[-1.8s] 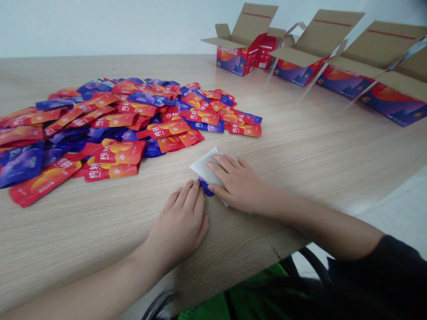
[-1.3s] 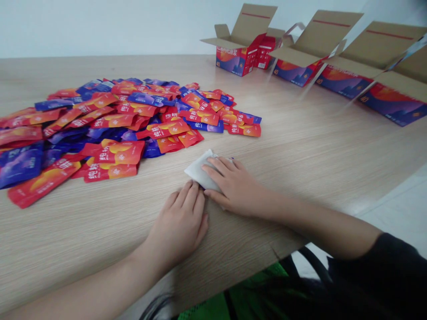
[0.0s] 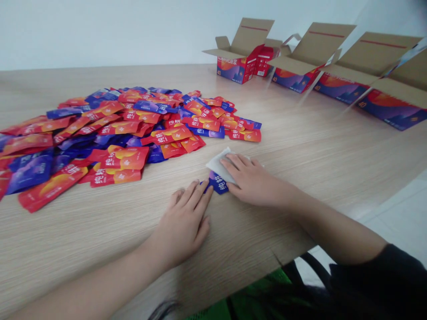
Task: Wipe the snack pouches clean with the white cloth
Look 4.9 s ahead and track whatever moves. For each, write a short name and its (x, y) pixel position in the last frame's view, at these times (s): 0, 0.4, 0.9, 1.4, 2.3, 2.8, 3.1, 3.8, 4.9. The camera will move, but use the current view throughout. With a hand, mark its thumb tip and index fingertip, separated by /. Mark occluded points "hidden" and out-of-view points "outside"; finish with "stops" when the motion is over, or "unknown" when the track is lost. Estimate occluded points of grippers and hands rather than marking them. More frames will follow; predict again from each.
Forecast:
white cloth: (225, 164) (244, 153) (276, 151) (287, 117) (288, 116) (251, 120) (219, 150) (226, 152) (240, 163)
blue snack pouch: (222, 180) (237, 167) (270, 160) (274, 118) (276, 121) (282, 120) stops
red snack pouch: (169, 135) (169, 135) (169, 135) (169, 135) (167, 137) (171, 135) (173, 138) (213, 179) (213, 186)
left hand: (205, 215)/(213, 190) (204, 215)/(216, 190) (202, 215)/(215, 191) (189, 172)/(190, 151) (175, 161)/(172, 149) (165, 155)/(164, 142) (163, 153)/(164, 146) (195, 195)/(204, 185) (190, 191)/(200, 188)
right hand: (227, 182)/(222, 160) (244, 169)/(239, 150) (275, 162)/(270, 147) (278, 121)/(283, 114) (285, 119)/(287, 112) (256, 134)/(249, 119) (226, 161)/(216, 152) (233, 141)/(232, 147) (235, 171)/(230, 156)

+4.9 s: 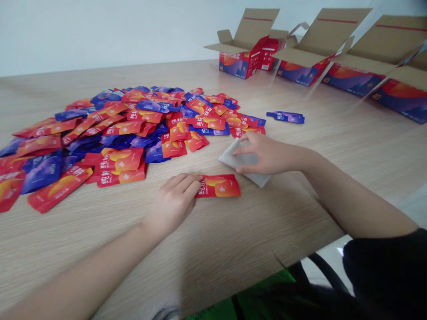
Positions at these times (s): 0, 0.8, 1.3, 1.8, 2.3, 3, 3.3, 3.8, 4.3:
red snack pouch: (216, 186) (225, 214) (226, 223) (221, 228) (221, 220) (212, 208) (212, 208) (212, 198) (204, 188)
left hand: (194, 190)/(203, 187) (205, 191)/(207, 179) (208, 189)/(209, 198) (206, 187)/(211, 194) (210, 188)/(206, 197) (206, 185)/(201, 196) (210, 186)/(208, 191) (208, 179)/(204, 181) (206, 179)/(203, 191)
right hand: (239, 170)/(233, 154) (211, 201)/(216, 200) (207, 195)/(220, 204) (206, 191)/(214, 200) (208, 185)/(212, 187) (206, 192)/(209, 194) (206, 192)/(211, 194) (203, 187)/(206, 192) (200, 191)/(200, 188)

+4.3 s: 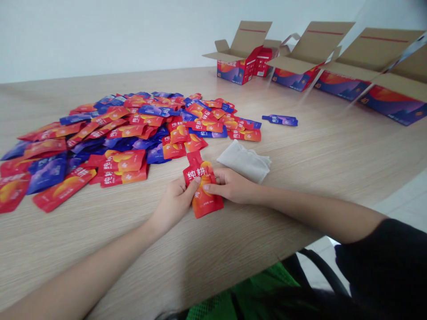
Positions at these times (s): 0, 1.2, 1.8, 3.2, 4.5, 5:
red snack pouch: (202, 186) (201, 185) (205, 199) (204, 195) (215, 205) (218, 210)
left hand: (204, 178)/(202, 190) (214, 193)/(215, 204) (205, 179)/(197, 205) (202, 179)/(193, 205) (210, 190)/(205, 198) (211, 191)/(207, 201)
right hand: (198, 189)/(199, 187) (207, 204)/(211, 204) (210, 220)/(212, 220) (204, 212)/(211, 212) (207, 202)/(225, 208) (204, 199)/(220, 205)

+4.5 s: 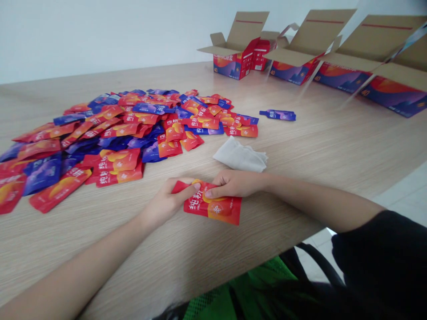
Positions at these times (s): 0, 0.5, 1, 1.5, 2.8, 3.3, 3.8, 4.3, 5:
red snack pouch: (211, 203) (214, 208) (205, 187) (201, 171) (196, 178) (196, 180) (196, 178) (194, 181) (196, 184)
left hand: (205, 188)/(201, 196) (206, 189)/(203, 198) (189, 171)/(188, 193) (180, 166)/(187, 192) (188, 172)/(189, 202) (189, 172)/(187, 202) (189, 173)/(188, 203) (192, 176)/(187, 202) (194, 178)/(186, 205)
right hand: (202, 199)/(221, 205) (200, 197)/(216, 202) (205, 176)/(211, 186) (212, 163)/(217, 171) (204, 180)/(218, 194) (202, 179)/(218, 197) (201, 180)/(215, 192) (201, 183)/(215, 194) (201, 188)/(204, 194)

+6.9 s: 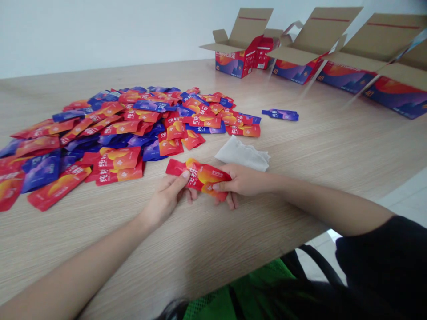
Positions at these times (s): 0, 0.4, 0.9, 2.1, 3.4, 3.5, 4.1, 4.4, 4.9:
white cloth: (242, 156) (242, 156) (242, 156) (239, 149) (218, 160) (215, 161) (225, 152) (213, 167) (214, 166)
red snack pouch: (202, 178) (199, 188) (209, 187) (211, 179) (213, 169) (214, 170) (217, 165) (218, 163) (217, 167)
left hand: (192, 174)/(194, 194) (154, 163)/(159, 155) (212, 210)/(205, 183) (200, 199)/(198, 184) (206, 200)/(205, 178) (206, 200)/(205, 178) (206, 203)/(207, 181) (206, 204)/(203, 183) (207, 202)/(204, 185)
right hand: (210, 190)/(206, 191) (211, 205)/(204, 175) (210, 210)/(204, 174) (233, 159)/(223, 144) (219, 178)/(203, 162) (218, 179)/(202, 163) (219, 167)/(215, 151) (207, 186)/(199, 167) (205, 183)/(201, 165)

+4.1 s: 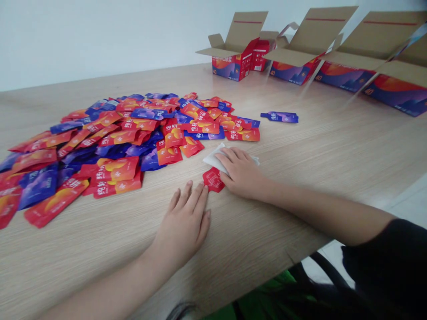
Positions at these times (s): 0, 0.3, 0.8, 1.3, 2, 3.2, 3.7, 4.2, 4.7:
white cloth: (225, 159) (213, 176) (214, 174) (225, 166) (218, 170) (215, 176) (220, 173) (224, 167) (226, 165)
right hand: (220, 174)/(215, 158) (208, 195)/(200, 175) (206, 191)/(201, 173) (212, 182)/(211, 163) (208, 189)/(205, 168) (206, 195)/(203, 175) (208, 193)/(207, 170) (210, 186)/(211, 165) (215, 182)/(214, 162)

